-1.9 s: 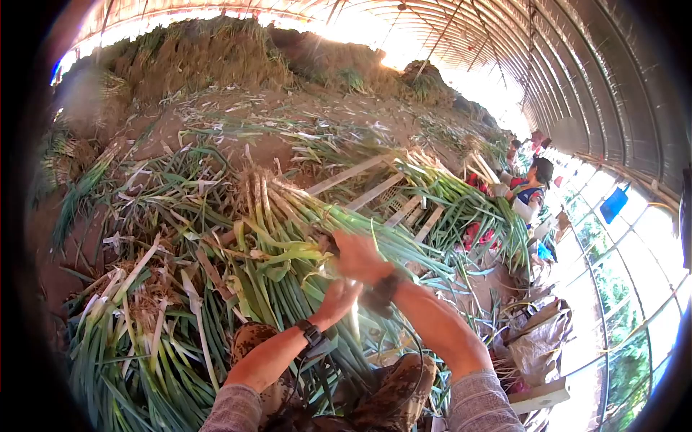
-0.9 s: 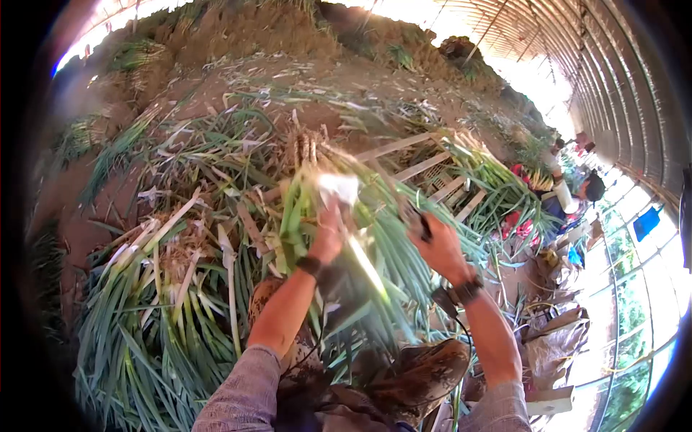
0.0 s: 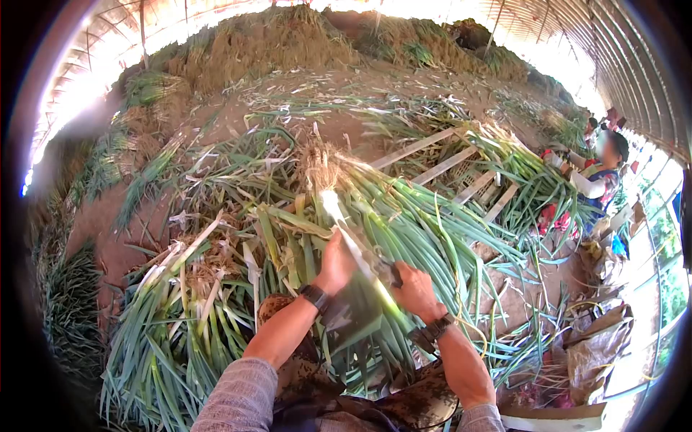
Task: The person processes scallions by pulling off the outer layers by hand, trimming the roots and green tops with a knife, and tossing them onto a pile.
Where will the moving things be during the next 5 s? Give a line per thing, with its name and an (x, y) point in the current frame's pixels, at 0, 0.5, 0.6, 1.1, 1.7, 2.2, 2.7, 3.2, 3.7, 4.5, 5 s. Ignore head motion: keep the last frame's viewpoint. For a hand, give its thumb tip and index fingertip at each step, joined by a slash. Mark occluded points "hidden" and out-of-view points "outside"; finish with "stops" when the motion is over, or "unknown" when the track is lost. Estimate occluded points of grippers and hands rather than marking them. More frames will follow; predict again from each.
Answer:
black-handled knife: (378, 265) (400, 267) (408, 276) (394, 295) (389, 294) (387, 286) (373, 281) (382, 268) (386, 275) (410, 266) (394, 288)
scallion: (374, 281) (356, 268) (354, 273) (346, 260) (337, 279) (76, 160) hidden hidden hidden hidden hidden
loose scallion leaves: hidden hidden hidden hidden (326, 231) (326, 231) (326, 231) (326, 231) (331, 233) (278, 68) hidden
left hand: (338, 224)/(358, 225) (303, 199)/(315, 201) (319, 212)/(318, 215) (328, 209)/(325, 209) (300, 239)/(307, 244) (67, 94)/(69, 99) (368, 288)/(365, 293) (364, 251)/(349, 244) (332, 236)/(329, 230) (277, 89)/(254, 86) (305, 212)/(297, 213)
right hand: (394, 280)/(396, 265) (409, 283)/(415, 273) (416, 291)/(421, 285) (409, 304)/(413, 296) (400, 307)/(402, 296) (404, 306)/(403, 293) (388, 301)/(393, 287) (393, 293)/(399, 276) (400, 297)/(407, 288) (412, 287)/(418, 277) (407, 310)/(412, 293)

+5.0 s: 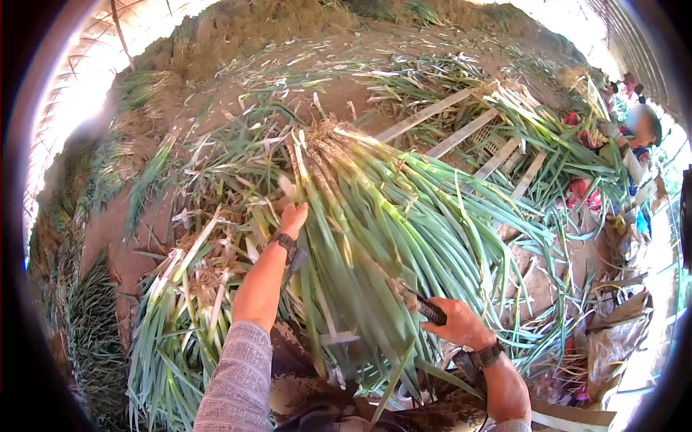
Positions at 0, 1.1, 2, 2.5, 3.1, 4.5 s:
black-handled knife: (409, 297) (408, 295) (403, 301) (497, 299) (496, 360) (426, 342)
scallion: (309, 232) (330, 235) (238, 200) (232, 117) (397, 314) (372, 284)
left hand: (305, 201)/(297, 202) (319, 204)/(324, 202) (193, 131)/(210, 134) (117, 81)/(137, 70) (370, 277)/(389, 286) (356, 270)/(369, 269)
right hand: (424, 325)/(429, 302) (421, 317)/(430, 299) (422, 322)/(428, 310) (497, 313)/(502, 295) (509, 374)/(514, 360) (447, 365)/(449, 349)

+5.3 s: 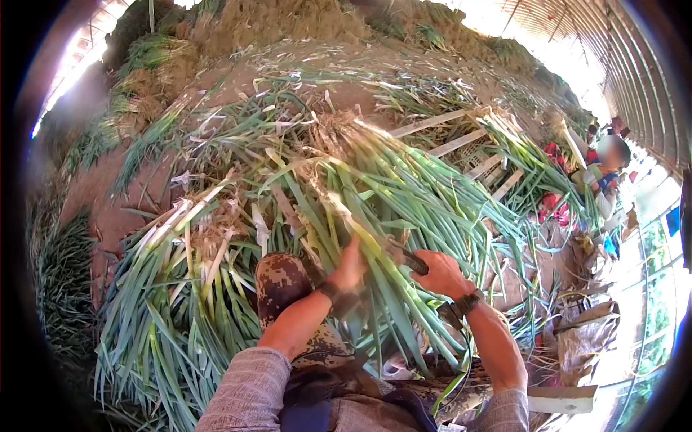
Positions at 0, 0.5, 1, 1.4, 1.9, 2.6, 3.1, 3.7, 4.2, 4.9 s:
black-handled knife: (402, 256) (390, 267) (396, 273) (405, 274) (403, 234) (395, 214) (403, 210) (417, 183) (427, 279) (413, 272)
scallion: (371, 251) (367, 240) (370, 233) (375, 233) (377, 238) (367, 237) (361, 249) (365, 250) (324, 224) (184, 252)
left hand: (357, 230)/(373, 233) (355, 227)/(350, 223) (348, 203)/(354, 203) (346, 188)/(361, 185) (349, 190)/(363, 189) (342, 191)/(357, 193) (340, 191)/(352, 202) (345, 204)/(360, 215) (276, 147)/(295, 158) (221, 146)/(215, 148)
right hand: (416, 272)/(418, 262) (397, 288)/(402, 271) (406, 290)/(408, 274) (415, 292)/(417, 278) (420, 252)/(426, 239) (416, 229)/(420, 218) (421, 226)/(425, 219) (425, 201)/(431, 190) (446, 296)/(448, 285) (430, 293)/(431, 279)

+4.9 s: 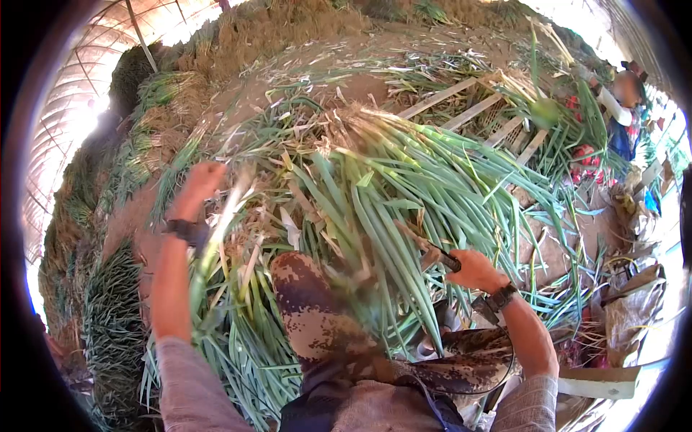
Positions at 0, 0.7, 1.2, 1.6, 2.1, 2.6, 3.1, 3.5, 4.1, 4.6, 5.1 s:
black-handled knife: (430, 251) (457, 245) (493, 253) (508, 272) (483, 269) (478, 271) (494, 256) (523, 265) (469, 303) (468, 291) (444, 253)
scallion: hidden (375, 165) (380, 156) (366, 161) (347, 160) (341, 164) (346, 133) (431, 170) (428, 258) stops
left hand: (224, 161)/(222, 164) (379, 162)/(378, 163) (375, 155)/(380, 158) (393, 162)/(393, 168) (343, 160)/(347, 169) (336, 157)/(342, 167) (341, 128)/(351, 127) (416, 155)/(432, 158) (426, 250)/(432, 247) (426, 259)/(429, 255) (430, 263)/(429, 251)
right hand: (450, 271)/(451, 257) (469, 263)/(472, 251) (500, 277)/(505, 256) (512, 296)/(517, 274) (490, 291)/(495, 274) (488, 298)/(492, 279) (503, 302)/(512, 279) (529, 331)/(537, 302) (476, 323)/(485, 309) (475, 309)/(481, 298) (458, 270)/(463, 263)

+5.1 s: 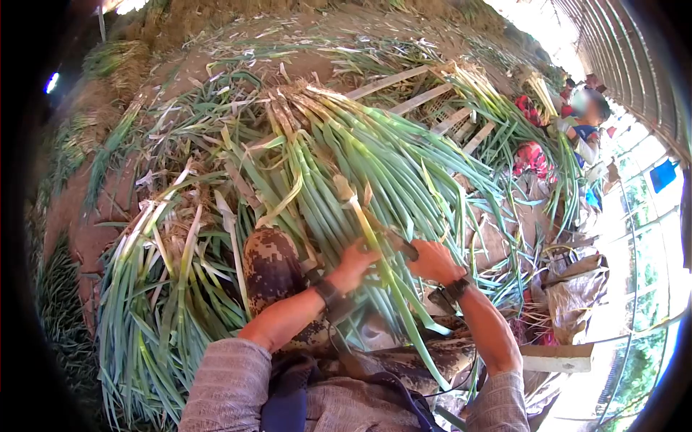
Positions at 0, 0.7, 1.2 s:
black-handled knife: (396, 241) (396, 240) (386, 258)
scallion: (376, 248) (384, 244) (338, 212)
left hand: (381, 250)/(378, 238) (381, 248)/(385, 254) (329, 188)/(336, 186)
right hand: (411, 258)/(414, 250) (400, 276)/(405, 269) (388, 278)/(394, 263)

